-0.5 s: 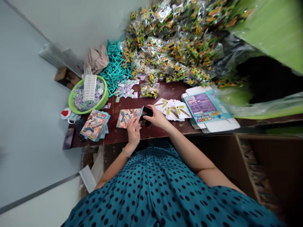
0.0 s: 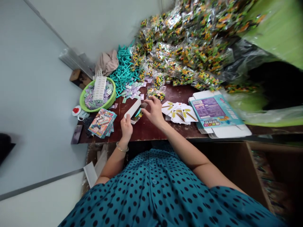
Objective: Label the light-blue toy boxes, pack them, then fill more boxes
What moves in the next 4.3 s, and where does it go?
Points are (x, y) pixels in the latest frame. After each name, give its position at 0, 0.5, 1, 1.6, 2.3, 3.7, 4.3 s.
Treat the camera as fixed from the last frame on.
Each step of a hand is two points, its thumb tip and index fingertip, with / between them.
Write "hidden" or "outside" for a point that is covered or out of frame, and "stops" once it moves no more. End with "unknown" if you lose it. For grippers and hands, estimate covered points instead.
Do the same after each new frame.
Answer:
light-blue toy box: (133, 112) (134, 110) (135, 114) (136, 117) (136, 119) (96, 120) (96, 120)
light-blue toy box: (215, 113) (215, 113) (215, 113) (215, 113) (215, 113) (215, 108) (146, 109)
left hand: (127, 113)/(132, 118) (122, 106)/(126, 106) (127, 113)/(127, 110) (127, 111)/(129, 109) (131, 120)/(132, 116) (157, 139)/(160, 135) (147, 118)/(148, 115)
right hand: (142, 109)/(143, 103) (139, 105)/(147, 90) (139, 102)/(136, 96) (134, 109)/(129, 106) (141, 117)/(136, 115) (199, 116)/(210, 110) (151, 130)/(145, 125)

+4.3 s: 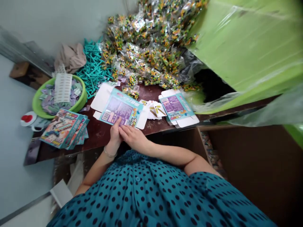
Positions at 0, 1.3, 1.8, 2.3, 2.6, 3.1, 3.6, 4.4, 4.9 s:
light-blue toy box: (120, 110) (117, 142) (118, 142) (117, 143) (115, 142) (110, 124) (99, 123) (90, 132) (96, 130)
white instruction card: hidden hidden hidden hidden hidden (151, 110) (157, 102) hidden hidden
small green packet: hidden hidden hidden hidden hidden hidden hidden (109, 108) (125, 134)
left hand: (122, 118)/(124, 115) (108, 132)/(111, 126) (108, 130)/(112, 125) (109, 135)/(111, 135) (104, 132)/(108, 134) (118, 128)/(114, 120) (110, 122)/(113, 119) (75, 144)/(86, 136) (85, 139)/(94, 132)
right hand: (127, 130)/(122, 126) (120, 124)/(118, 121) (114, 129)/(112, 128) (121, 130)/(119, 128) (122, 133)/(120, 123) (127, 121)/(125, 116) (164, 103)/(163, 103) (114, 111)/(111, 108) (129, 133)/(125, 130)

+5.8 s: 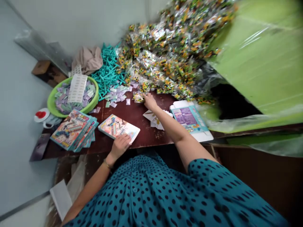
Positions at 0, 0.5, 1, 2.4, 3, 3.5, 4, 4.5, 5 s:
clear bag of colorful toy parts: (140, 97) (126, 121) (124, 123) (119, 127) (120, 123) (153, 119) (134, 123) (129, 121) hidden
black perforated toy piece: hidden hidden hidden (115, 130) (121, 122) (155, 117) (137, 120) hidden hidden
teal plastic toy handle: hidden hidden hidden hidden (115, 125) (154, 124) (137, 127) (124, 122) (116, 126)
left hand: (130, 144)/(130, 141) (129, 117)/(132, 118) (126, 122)/(126, 121) (111, 130)/(115, 127) (119, 123)/(119, 124) (139, 144)/(137, 132) (124, 132)/(124, 123) (117, 125)/(121, 123) unknown
right hand: (144, 100)/(143, 93) (145, 107)/(146, 104) unknown

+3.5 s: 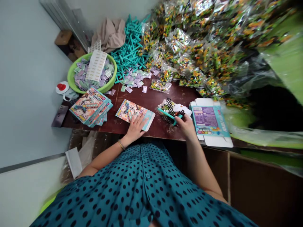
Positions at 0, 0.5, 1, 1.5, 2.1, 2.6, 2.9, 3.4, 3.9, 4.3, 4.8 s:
light-blue toy box: (134, 115) (132, 109) (134, 108) (133, 107) (136, 113) (133, 114) (134, 114) (99, 85) (83, 102) stops
light-blue toy box: (210, 121) (210, 121) (210, 121) (210, 121) (210, 121) (210, 121) (210, 121) (210, 121) (210, 121) (215, 119) (170, 118)
clear bag of colorful toy parts: (169, 111) (150, 110) (145, 107) hidden hidden hidden hidden hidden hidden hidden hidden
black perforated toy piece: (172, 108) (153, 108) hidden hidden hidden hidden hidden hidden hidden hidden hidden
teal plastic toy handle: (169, 116) (151, 115) (139, 107) (131, 110) (133, 112) hidden hidden hidden hidden hidden hidden
left hand: (150, 132)/(149, 120) (138, 117)/(139, 109) (132, 109)/(136, 108) unknown
right hand: (173, 117)/(174, 114) (156, 112)/(155, 106) (144, 104)/(144, 96) (140, 105)/(138, 100) (143, 108)/(137, 100) (136, 110)/(130, 106) (139, 116)/(132, 109) (184, 99)/(184, 89) (187, 119)/(198, 111) (215, 120)/(216, 110) (199, 103)/(206, 100)

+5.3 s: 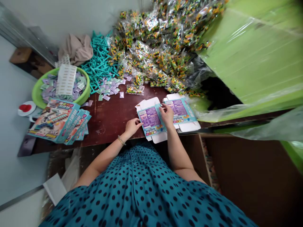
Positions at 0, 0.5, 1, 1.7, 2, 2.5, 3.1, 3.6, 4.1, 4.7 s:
light-blue toy box: (151, 119) (135, 124) (118, 140) (114, 143) (115, 143) (116, 115) (109, 108) (108, 114) (100, 124) (110, 121)
white instruction card: hidden hidden (155, 115) (155, 115) (155, 115) (155, 115) (144, 105) (159, 106) hidden hidden
small purple packet: (122, 95) (122, 95) (122, 95) (122, 95) (122, 95) (122, 95) (122, 95) (122, 95) (121, 96) (138, 138)
left hand: (145, 123)/(141, 122) (125, 116)/(118, 105) (106, 127)/(109, 129) (98, 133)/(106, 131) (101, 137)/(107, 136) (118, 130)/(114, 121) (122, 124)/(122, 115) (98, 112)/(102, 114) (82, 126)/(89, 128) (99, 124)/(106, 121)
right hand: (161, 107)/(161, 104) (135, 114)/(135, 108) (124, 126)/(122, 129) (114, 132)/(109, 131) (116, 137)/(114, 129) (119, 116)/(116, 113) (150, 107)/(149, 108) (164, 106)/(164, 107) (117, 98)/(116, 96) (142, 138)/(137, 140)

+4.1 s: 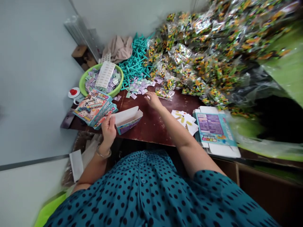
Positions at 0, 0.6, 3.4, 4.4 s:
light-blue toy box: (128, 120) (137, 119) (134, 115) (134, 115)
small purple packet: (148, 97) (156, 143) hidden hidden
left hand: (113, 117)/(117, 120) (127, 119)/(133, 118) (154, 111)/(153, 109) (158, 116)/(156, 113)
right hand: (144, 99)/(143, 96) (163, 145)/(156, 145) (256, 91)/(259, 93) unknown

